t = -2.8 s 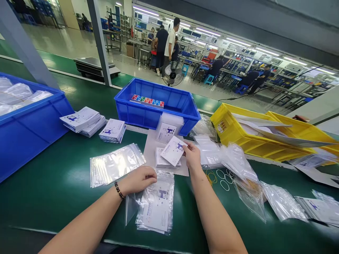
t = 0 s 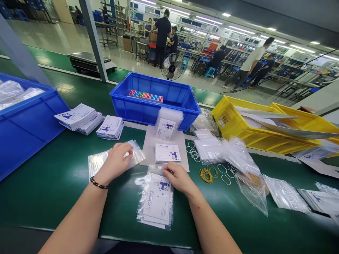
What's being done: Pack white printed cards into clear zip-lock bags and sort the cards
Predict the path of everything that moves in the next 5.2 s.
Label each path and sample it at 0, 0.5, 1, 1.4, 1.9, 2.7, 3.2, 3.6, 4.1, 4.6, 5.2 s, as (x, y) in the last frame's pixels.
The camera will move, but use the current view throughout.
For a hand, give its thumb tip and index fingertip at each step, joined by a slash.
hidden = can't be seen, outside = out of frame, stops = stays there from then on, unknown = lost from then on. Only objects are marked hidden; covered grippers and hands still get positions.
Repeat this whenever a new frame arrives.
clear zip-lock bag: (115, 159) (119, 201) (146, 190) (151, 188) (154, 190) (156, 197) (155, 199) (151, 201) (157, 197) (156, 198) (157, 193)
white printed card: (168, 152) (168, 152) (168, 152) (168, 152) (168, 152) (168, 152) (171, 151) (166, 172) (158, 201) (156, 203) (157, 195)
left hand: (131, 154)/(132, 157) (127, 180)/(125, 180) (152, 162)/(151, 161) (157, 165)/(154, 175) (157, 173)/(149, 179) (151, 175)/(148, 179) (156, 177)/(154, 182) (159, 174)/(156, 180) (160, 171)/(156, 174) (161, 173)/(157, 176) (136, 162)/(138, 154)
right hand: (165, 170)/(164, 175) (167, 162)/(165, 166) (162, 170)/(157, 172) (157, 172)/(152, 166) (164, 166)/(161, 172) (165, 175)/(169, 181) (183, 152)/(185, 147) (175, 159)/(173, 159) (164, 174)/(161, 169) (161, 174)/(163, 177) (168, 164)/(167, 165)

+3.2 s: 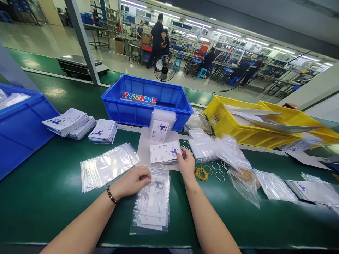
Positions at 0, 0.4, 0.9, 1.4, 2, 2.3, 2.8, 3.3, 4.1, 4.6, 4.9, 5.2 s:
clear zip-lock bag: (150, 201) (147, 203) (153, 198) (152, 200) (153, 195) (153, 195) hidden hidden hidden hidden hidden hidden
white printed card: (165, 152) (161, 173) (153, 203) (152, 204) (153, 197) (153, 197) hidden hidden hidden hidden hidden hidden
clear zip-lock bag: (110, 166) (110, 166) (110, 166) (110, 166) (110, 166) (103, 167) (141, 199) (135, 195) (149, 192) (156, 202) (156, 200) (154, 198)
left hand: (150, 179)/(149, 184) (153, 175)/(151, 182) (155, 172)/(151, 175) (156, 174)/(152, 178) (131, 165)/(133, 157) (128, 161)/(133, 164) (151, 173)/(149, 179) (148, 165)/(144, 172) (144, 162)/(144, 164) (148, 176)/(142, 180) (150, 180)/(145, 184) (151, 181)/(148, 185)
right hand: (178, 152)/(179, 146) (169, 160)/(168, 160) (158, 175)/(156, 170) (156, 175)/(158, 178) (163, 165)/(161, 166) (162, 164)/(160, 169) (155, 167)/(150, 159) (145, 171)/(146, 171) (152, 171)/(146, 172) (168, 158)/(167, 155) (173, 155)/(175, 149) (178, 152)/(180, 145)

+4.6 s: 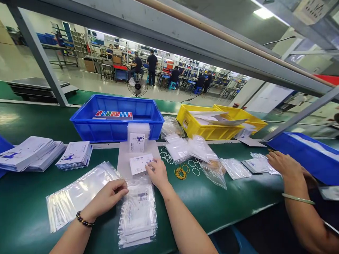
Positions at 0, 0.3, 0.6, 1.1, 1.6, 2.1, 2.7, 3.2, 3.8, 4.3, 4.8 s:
white printed card: (141, 164) (143, 163) (144, 160) (138, 206) (139, 213) (136, 215) (140, 208) hidden hidden hidden hidden
clear zip-lock bag: (81, 194) (81, 194) (81, 194) (81, 194) (81, 194) (81, 194) (86, 189) (128, 199) (130, 201) (130, 199) (134, 209)
left hand: (128, 188)/(122, 195) (130, 193)/(126, 199) (131, 193)/(129, 198) (132, 186)/(130, 192) (134, 183)/(129, 189) (133, 183)/(129, 189) (101, 182)/(105, 177) (121, 182)/(124, 182) (129, 178)/(125, 189) (125, 177)/(120, 189) (123, 187)/(120, 192)
right hand: (147, 167)/(146, 165) (152, 163)/(153, 157) (156, 158)/(157, 152) (141, 182)/(140, 184) (140, 186)/(137, 183) (135, 183)/(135, 188) (141, 175)/(139, 174) (129, 180)/(128, 174) (130, 184)/(128, 189) (130, 182)/(128, 177) (135, 189)/(142, 195)

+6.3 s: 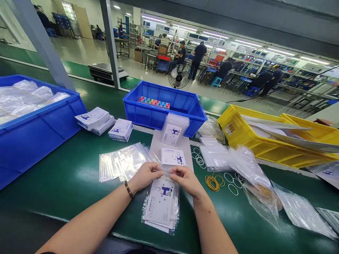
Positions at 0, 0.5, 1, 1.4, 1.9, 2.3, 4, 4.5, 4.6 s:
clear zip-lock bag: (127, 161) (127, 161) (126, 159) (127, 160) (154, 186) (147, 189) (155, 191) (160, 204) (161, 203)
left hand: (164, 173)/(160, 176) (165, 176)/(163, 180) (141, 163)/(142, 163) (140, 161)/(141, 162) (162, 176)/(159, 179) (160, 167)/(158, 173) (160, 178)/(154, 179) (162, 184)/(162, 186) (163, 184)/(161, 187)
right hand: (169, 176)/(169, 175) (166, 175)/(167, 181) (170, 172)/(169, 174) (170, 169)/(169, 172) (165, 171)/(161, 164) (158, 174)/(158, 168) (177, 161)/(178, 161) (180, 160)/(181, 161) (180, 160)/(182, 160)

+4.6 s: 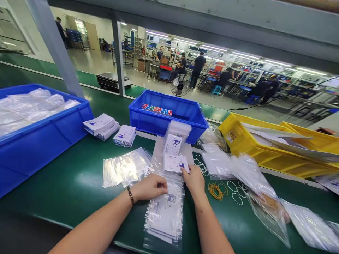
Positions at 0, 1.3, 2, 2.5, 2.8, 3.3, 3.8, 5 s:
clear zip-lock bag: (165, 210) (163, 207) (163, 207) (165, 203) (165, 203) hidden hidden hidden
white printed card: (176, 164) (163, 212) (163, 212) (166, 205) (166, 205) hidden hidden hidden
clear zip-lock bag: (127, 167) (127, 167) (127, 167) (129, 164) (155, 166) (162, 194) (163, 196) (165, 208)
left hand: (166, 191)/(164, 194) (170, 181)/(168, 177) (170, 182)/(165, 186) (142, 168)/(144, 166) (152, 164)/(153, 163) (165, 169)/(159, 180) (165, 172)/(160, 180) (161, 180)/(157, 184)
right hand: (182, 167)/(184, 167) (172, 186)/(173, 190) (170, 181)/(171, 186) (177, 173)/(175, 173) (173, 171)/(170, 171) (169, 178)/(163, 169) (165, 179)/(161, 175) (180, 169)/(178, 167)

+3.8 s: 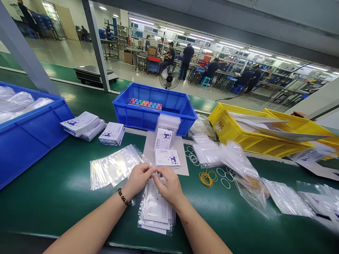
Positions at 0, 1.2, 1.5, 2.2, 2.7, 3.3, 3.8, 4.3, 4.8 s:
clear zip-lock bag: (154, 192) (156, 203) (154, 207) (156, 202) (157, 200) (156, 199) (157, 202) stops
white printed card: (167, 157) (166, 157) (170, 156) (155, 205) (157, 203) stops
clear zip-lock bag: (117, 166) (117, 166) (117, 166) (117, 166) (117, 166) (117, 166) (116, 165) (151, 189) (152, 191)
left hand: (156, 167)/(151, 176) (152, 175)/(149, 180) (156, 181)/(153, 185) (159, 172)/(157, 174) (159, 173)/(155, 176) (156, 170)/(156, 171) (133, 160)/(134, 165) (157, 178)/(151, 183) (154, 166)/(145, 174)
right hand: (156, 174)/(152, 171) (171, 162)/(170, 160) (180, 157)/(184, 151) (163, 180)/(164, 184) (163, 175)/(163, 175) (162, 174)/(164, 180) (167, 167)/(167, 170) (160, 170)/(156, 167) (161, 168)/(157, 164)

